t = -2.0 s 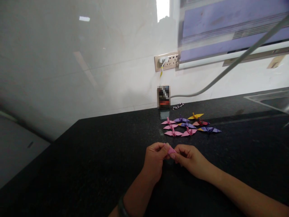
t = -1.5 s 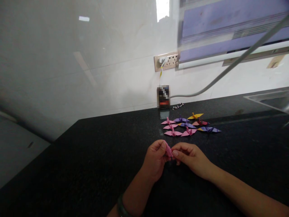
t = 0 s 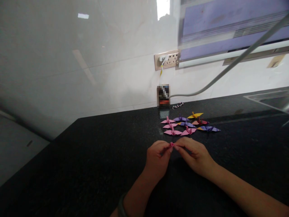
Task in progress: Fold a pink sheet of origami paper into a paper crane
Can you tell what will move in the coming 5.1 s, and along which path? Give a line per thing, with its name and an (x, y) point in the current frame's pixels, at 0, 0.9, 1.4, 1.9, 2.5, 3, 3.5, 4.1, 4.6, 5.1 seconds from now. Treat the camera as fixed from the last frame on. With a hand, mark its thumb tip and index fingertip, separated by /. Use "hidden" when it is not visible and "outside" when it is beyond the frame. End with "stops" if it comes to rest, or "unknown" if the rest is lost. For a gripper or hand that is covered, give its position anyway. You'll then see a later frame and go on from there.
partly folded pink origami paper: (172, 145) (173, 145) (172, 144) (172, 148) (171, 149) (171, 155) (170, 144) (172, 145) stops
left hand: (172, 149)/(176, 148) (170, 148)/(176, 147) (175, 148)/(174, 145) (172, 148)/(172, 153) (178, 152)/(177, 150) (168, 143)/(174, 155) (172, 146)/(174, 149) (173, 149)/(168, 144) (176, 150)/(172, 145) (174, 151)/(174, 149)
right hand: (178, 148)/(174, 149) (178, 147)/(173, 145) (176, 148)/(173, 150) (171, 156)/(172, 158) (171, 156)/(177, 163) (171, 160)/(176, 167) (173, 150)/(173, 152) (174, 148)/(175, 146) (176, 147)/(175, 147) (178, 151)/(176, 150)

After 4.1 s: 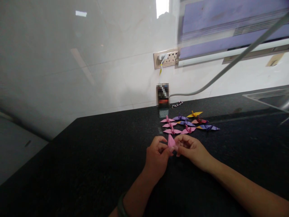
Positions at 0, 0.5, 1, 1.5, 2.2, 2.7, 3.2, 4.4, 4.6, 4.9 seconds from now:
partly folded pink origami paper: (172, 143) (172, 144) (172, 144) (172, 146) (172, 146) (169, 142) (171, 144) (173, 148) stops
left hand: (173, 148)/(167, 143) (176, 148)/(172, 144) (174, 150)/(174, 147) (175, 149)/(170, 146) (173, 147)/(168, 142) (173, 146)/(176, 143) (174, 149)/(177, 149) (175, 149)/(173, 148) stops
right hand: (174, 147)/(174, 145) (175, 146)/(175, 146) (178, 150)/(176, 149) (176, 145)/(172, 142) (173, 147)/(175, 151) (175, 148)/(171, 148) (175, 145)/(175, 145) (177, 148)/(174, 148) stops

